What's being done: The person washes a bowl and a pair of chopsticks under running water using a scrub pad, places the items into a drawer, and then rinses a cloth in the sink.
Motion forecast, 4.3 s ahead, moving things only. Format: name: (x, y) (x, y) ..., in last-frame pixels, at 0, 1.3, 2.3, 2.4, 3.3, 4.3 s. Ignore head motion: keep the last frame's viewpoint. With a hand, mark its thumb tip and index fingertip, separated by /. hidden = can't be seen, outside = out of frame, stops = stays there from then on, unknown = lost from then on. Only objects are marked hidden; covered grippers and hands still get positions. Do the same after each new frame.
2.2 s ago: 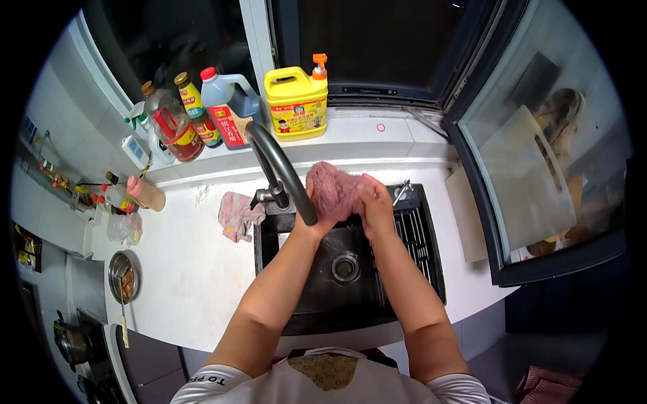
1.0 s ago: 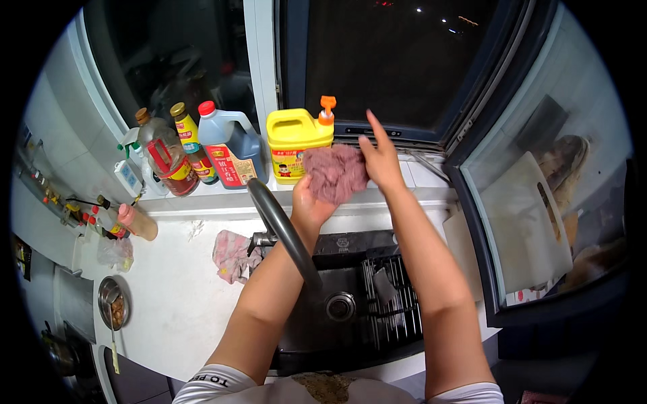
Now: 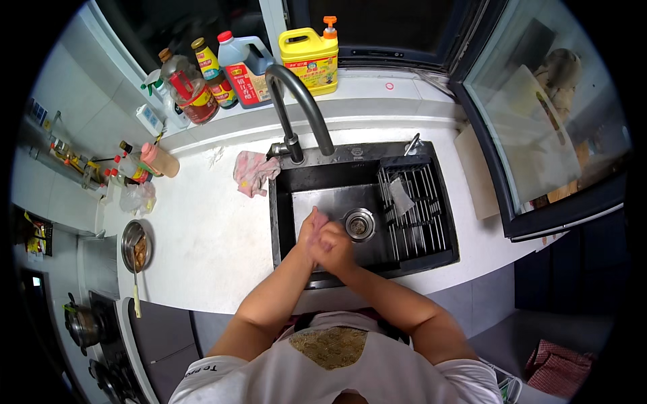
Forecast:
dusky pink cloth: (320, 230) (325, 190) (333, 226) (320, 230) (345, 231) (328, 241)
left hand: (323, 208)/(336, 214) (275, 165)/(267, 154) (329, 216)/(340, 218) (326, 217)/(333, 219) (337, 227)/(339, 224) (325, 216)/(344, 214)
right hand: (325, 231)/(329, 235) (333, 174)/(333, 176) (331, 223)/(336, 222) (324, 224)/(330, 221) (349, 214)/(345, 219) (324, 230)/(328, 220)

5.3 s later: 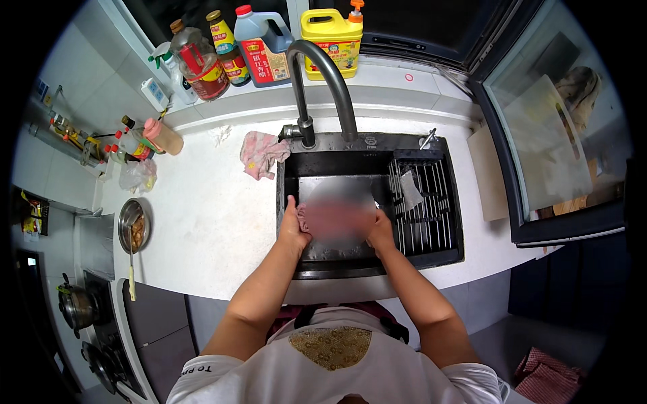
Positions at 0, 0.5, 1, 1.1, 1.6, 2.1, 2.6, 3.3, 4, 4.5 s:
dusky pink cloth: (335, 219) (342, 235) (339, 233) (336, 232) (336, 231) (344, 230) (340, 227) (334, 221) (334, 230) (338, 235)
left hand: (292, 196)/(315, 197) (336, 228)/(345, 226) (331, 213)/(344, 217) (332, 212)/(344, 216) (337, 210)/(347, 215) (345, 212)/(346, 212) (330, 208)/(341, 211) (335, 215)/(345, 218) (319, 208)/(333, 214) (329, 222)/(344, 223)
right hand: (351, 220)/(358, 213) (350, 225)/(353, 216) (335, 223)/(343, 223) (333, 221)/(340, 223) (324, 226)/(329, 218) (346, 216)/(342, 210) (348, 216)/(353, 207) (331, 222)/(336, 221) (345, 229)/(347, 216) (348, 242)/(344, 215)

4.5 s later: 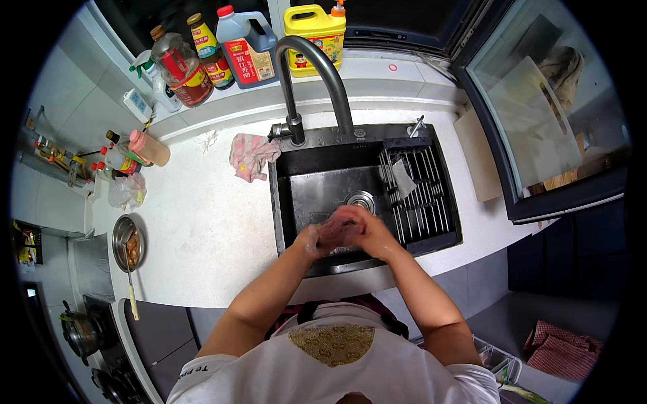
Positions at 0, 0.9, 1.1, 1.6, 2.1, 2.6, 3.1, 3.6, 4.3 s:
left hand: (328, 218)/(342, 217) (324, 209)/(340, 214) (325, 206)/(340, 213) (337, 211)/(345, 218) (346, 223)/(342, 214) (347, 228)/(349, 219) (341, 218)/(350, 215) (341, 216)/(347, 214) (341, 226)/(352, 223)
right hand: (350, 235)/(343, 209) (335, 217)/(343, 223) (325, 226)/(335, 229) (350, 204)/(344, 209) (327, 226)/(334, 213) (334, 219)/(341, 208) (324, 227)/(332, 213) (341, 212)/(345, 213) (345, 208)/(346, 208)

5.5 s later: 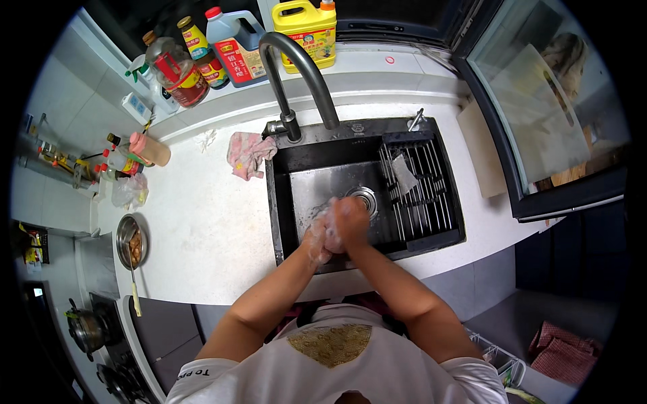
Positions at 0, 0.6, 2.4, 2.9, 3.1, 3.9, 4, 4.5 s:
dusky pink cloth: (332, 232) (330, 232) (329, 224) (322, 216) (329, 219) (327, 218) (333, 223) (326, 217)
left hand: (324, 207)/(341, 214) (322, 206)/(338, 208) (331, 202)/(345, 204) (345, 216)/(345, 216) (334, 202)/(346, 202) (334, 199)/(344, 202) (335, 200)/(345, 204) (334, 196)/(344, 198)
right hand: (325, 220)/(332, 216) (328, 210)/(335, 210) (332, 211)/(335, 206) (326, 218)/(331, 212) (335, 209)/(340, 204) (324, 212)/(330, 201) (329, 210)/(333, 203) (324, 221)/(330, 207)

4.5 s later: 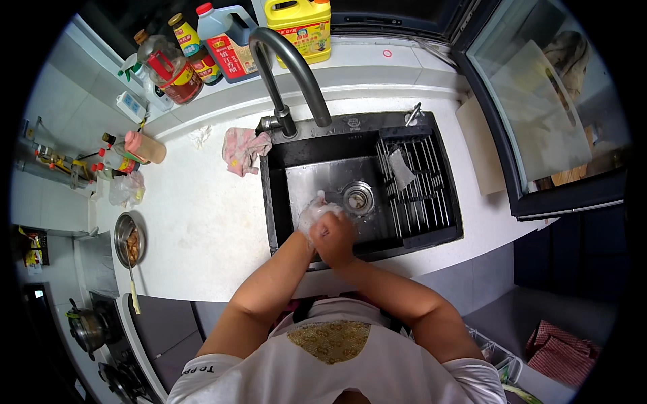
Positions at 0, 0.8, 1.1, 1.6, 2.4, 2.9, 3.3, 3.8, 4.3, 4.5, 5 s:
dusky pink cloth: (321, 214) (338, 212) (342, 208) (334, 203) (335, 210) (351, 202) (331, 219) (322, 212) (330, 217) (323, 207) (329, 216)
left hand: (330, 193)/(341, 195) (325, 204)/(321, 198) (327, 202)/(325, 195) (295, 190)/(308, 185) (323, 181)/(338, 182) (336, 191)/(348, 193) (322, 186)/(338, 197) (325, 183)/(338, 195) (315, 194)/(311, 194) (309, 188)/(299, 190) (305, 190)/(328, 196)
right hand: (319, 218)/(325, 204) (356, 187)/(343, 187) (351, 186)/(341, 189) (361, 197)/(359, 189) (335, 185)/(338, 191) (326, 195)/(329, 198) (327, 197)/(326, 201) (331, 188)/(334, 197) (341, 229)/(335, 214) (342, 231)/(335, 214) (338, 208)/(346, 196)

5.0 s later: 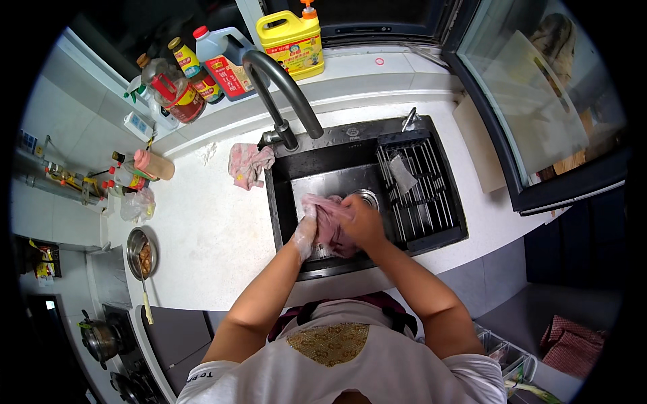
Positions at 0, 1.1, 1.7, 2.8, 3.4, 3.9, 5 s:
left hand: (307, 199)/(331, 205) (297, 188)/(316, 186) (323, 196)/(342, 198) (324, 195)/(329, 201) (288, 186)/(315, 189) (329, 226)/(346, 208) (346, 220)/(347, 206)
right hand: (340, 215)/(347, 203) (345, 206)/(340, 199) (328, 212)/(331, 210) (316, 225)/(319, 222) (359, 190)/(361, 195) (339, 221)/(342, 200) (320, 226)/(323, 216)

